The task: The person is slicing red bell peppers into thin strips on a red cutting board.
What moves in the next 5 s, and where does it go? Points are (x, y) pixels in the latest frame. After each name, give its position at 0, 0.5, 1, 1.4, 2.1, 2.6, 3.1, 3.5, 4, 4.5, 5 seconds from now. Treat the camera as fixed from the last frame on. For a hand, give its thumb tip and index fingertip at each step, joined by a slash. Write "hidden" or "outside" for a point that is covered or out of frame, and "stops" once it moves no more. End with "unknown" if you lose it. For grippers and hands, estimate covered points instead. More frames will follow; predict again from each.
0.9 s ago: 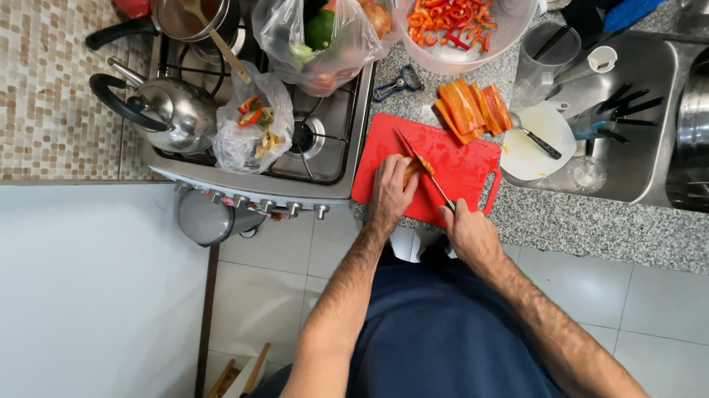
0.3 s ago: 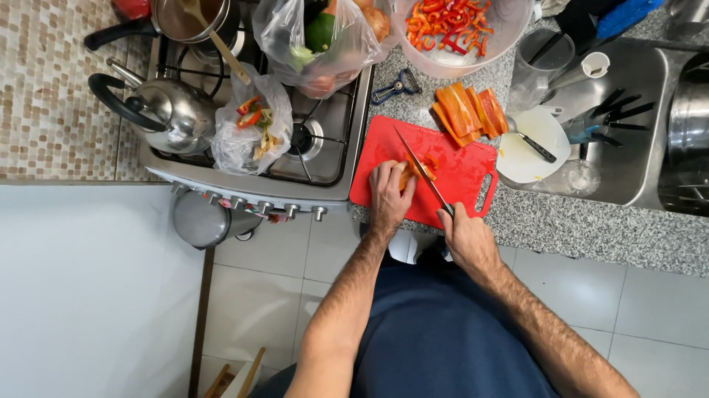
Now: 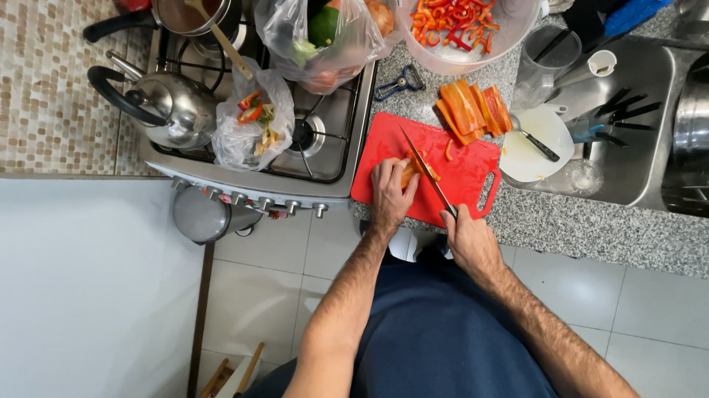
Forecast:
black-handled kitchen knife: (429, 174) (425, 174) (433, 167) (428, 178) (426, 178) (427, 179) (421, 168) (415, 171) stops
right hand: (441, 213)/(453, 225) (440, 212)/(453, 221) (443, 205)/(455, 212) (441, 217)/(453, 226) (442, 220)/(454, 229) (441, 223)/(455, 231) (435, 211)/(446, 218) (427, 212)/(440, 220) (425, 206)/(439, 216) stops

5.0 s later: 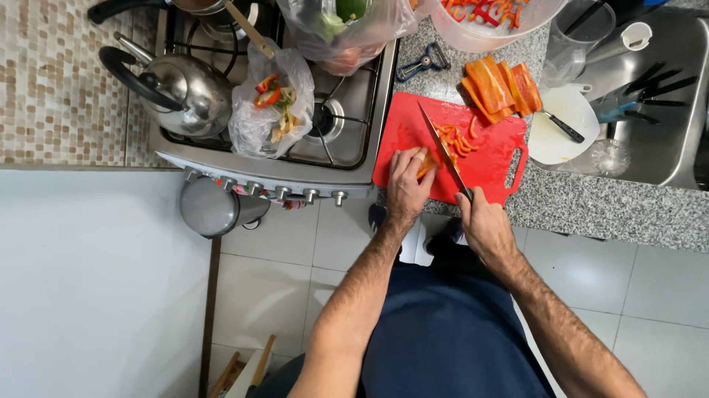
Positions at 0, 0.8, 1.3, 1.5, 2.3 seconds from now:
left hand: (437, 166)/(428, 147) (435, 169)/(427, 148) (423, 164)/(425, 154) stops

